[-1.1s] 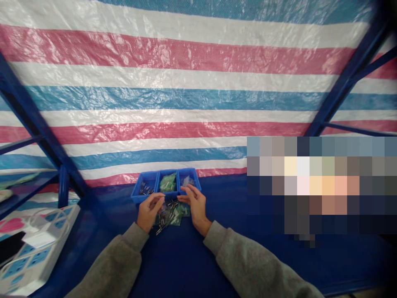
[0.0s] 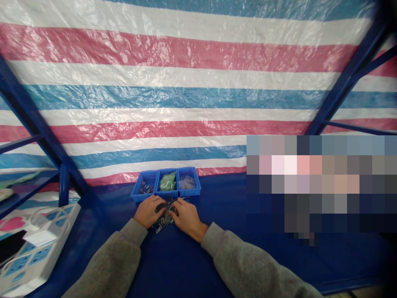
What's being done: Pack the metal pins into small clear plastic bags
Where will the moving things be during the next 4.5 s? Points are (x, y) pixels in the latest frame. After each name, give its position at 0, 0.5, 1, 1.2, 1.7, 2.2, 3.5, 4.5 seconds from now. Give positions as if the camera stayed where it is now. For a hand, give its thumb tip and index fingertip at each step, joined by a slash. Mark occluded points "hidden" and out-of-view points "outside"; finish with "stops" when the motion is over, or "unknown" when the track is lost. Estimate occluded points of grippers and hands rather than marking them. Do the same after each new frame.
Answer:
right hand: (170, 212)/(172, 210) (168, 212)/(170, 208) (167, 226)/(169, 210) (167, 224)/(170, 211) (169, 226)/(170, 212) (170, 226)/(170, 213) (176, 200)/(178, 207) (175, 202)/(173, 204)

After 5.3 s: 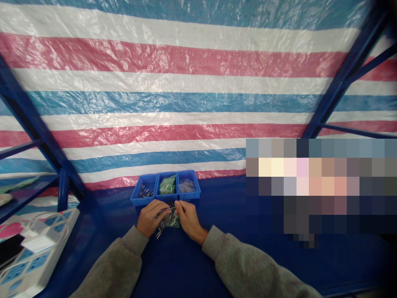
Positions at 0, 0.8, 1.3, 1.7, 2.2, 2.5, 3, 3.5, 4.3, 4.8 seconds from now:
right hand: (177, 203)/(178, 216) (177, 202)/(181, 217) (183, 200)/(180, 212) (175, 206)/(173, 208) (172, 209)/(170, 214) (174, 206)/(174, 219) (177, 203)/(177, 218) (177, 202)/(178, 217) (172, 208)/(171, 211) (174, 207)/(175, 219)

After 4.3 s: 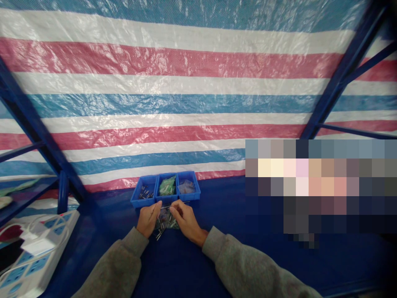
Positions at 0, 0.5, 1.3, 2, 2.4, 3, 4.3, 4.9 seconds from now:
left hand: (160, 204)/(157, 218) (161, 205)/(157, 222) (167, 209)/(164, 219) (163, 205)/(162, 218) (166, 208)/(166, 207) (163, 205)/(163, 207) (160, 203)/(161, 205) (162, 205)/(162, 208)
right hand: (172, 209)/(171, 212) (174, 209)/(175, 221) (176, 204)/(179, 220) (175, 207)/(172, 211) (177, 204)/(174, 211) (172, 210)/(171, 210) (175, 206)/(174, 213) (175, 207)/(173, 213)

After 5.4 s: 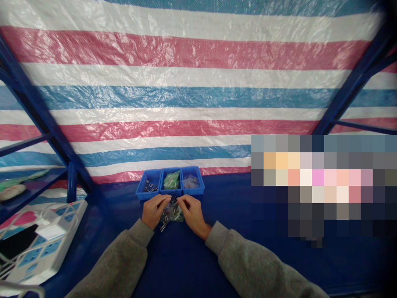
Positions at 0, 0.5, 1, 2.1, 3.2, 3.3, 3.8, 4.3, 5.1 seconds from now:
left hand: (169, 200)/(172, 199) (164, 197)/(169, 193) (167, 199)/(170, 194) (168, 200)/(172, 194) (173, 204)/(173, 209) (173, 204)/(172, 210) (169, 200)/(165, 216) (167, 199)/(164, 219) (170, 201)/(173, 200)
right hand: (180, 200)/(178, 205) (181, 199)/(178, 204) (176, 204)/(174, 204) (175, 205)/(173, 206) (182, 199)/(183, 214) (182, 199)/(184, 215) (179, 200)/(177, 203) (175, 205)/(174, 210) (179, 200)/(178, 214)

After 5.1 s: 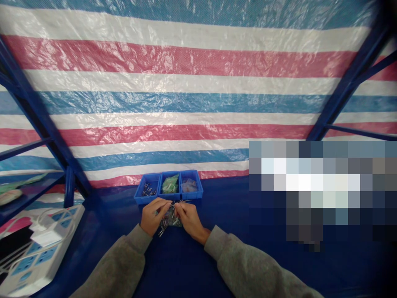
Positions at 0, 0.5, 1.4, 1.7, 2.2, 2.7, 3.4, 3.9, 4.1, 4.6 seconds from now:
small clear plastic bag with metal pins: (172, 208) (171, 206) (171, 207) (171, 207) (170, 210) (174, 208) (174, 208) (158, 202) (149, 191) (149, 191)
left hand: (169, 205)/(172, 204) (164, 201)/(168, 198) (168, 204)/(167, 201) (168, 205)/(167, 203) (167, 204)/(167, 202) (171, 207)/(169, 217) (171, 207)/(171, 209) (161, 200)/(162, 201) (152, 193)/(151, 191) (164, 215)/(166, 206)
right hand: (178, 204)/(177, 218) (180, 202)/(177, 216) (177, 206)/(174, 206) (176, 207)/(174, 204) (175, 207)/(174, 211) (180, 202)/(181, 214) (180, 203)/(181, 217) (181, 202)/(178, 216) (180, 203)/(177, 217) (178, 203)/(179, 212)

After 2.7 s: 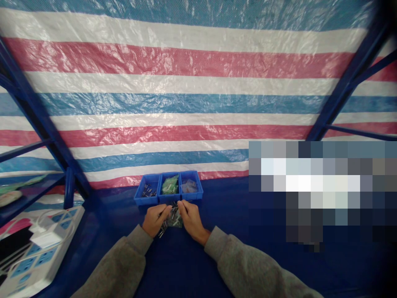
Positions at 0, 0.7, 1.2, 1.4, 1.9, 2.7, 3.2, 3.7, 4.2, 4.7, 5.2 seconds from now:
small clear plastic bag with metal pins: (174, 209) (174, 208) (158, 203) (149, 192) (149, 192) hidden hidden hidden hidden hidden hidden
left hand: (170, 207)/(168, 218) (170, 207)/(171, 210) (161, 201)/(162, 201) (152, 194)/(151, 192) (164, 216)/(166, 206) (167, 238)/(168, 208) (171, 228)/(174, 207) (171, 225)/(174, 206) (171, 225)/(173, 204) (165, 233)/(168, 207) (163, 228)/(166, 215)
right hand: (180, 203)/(181, 215) (180, 204)/(181, 218) (181, 203)/(178, 217) (180, 204)/(177, 217) (178, 204)/(179, 213) (175, 229)/(179, 203) (177, 224)/(177, 205) (177, 222)/(175, 206) (176, 221)/(174, 206) (177, 219)/(175, 204) (178, 216)/(174, 206)

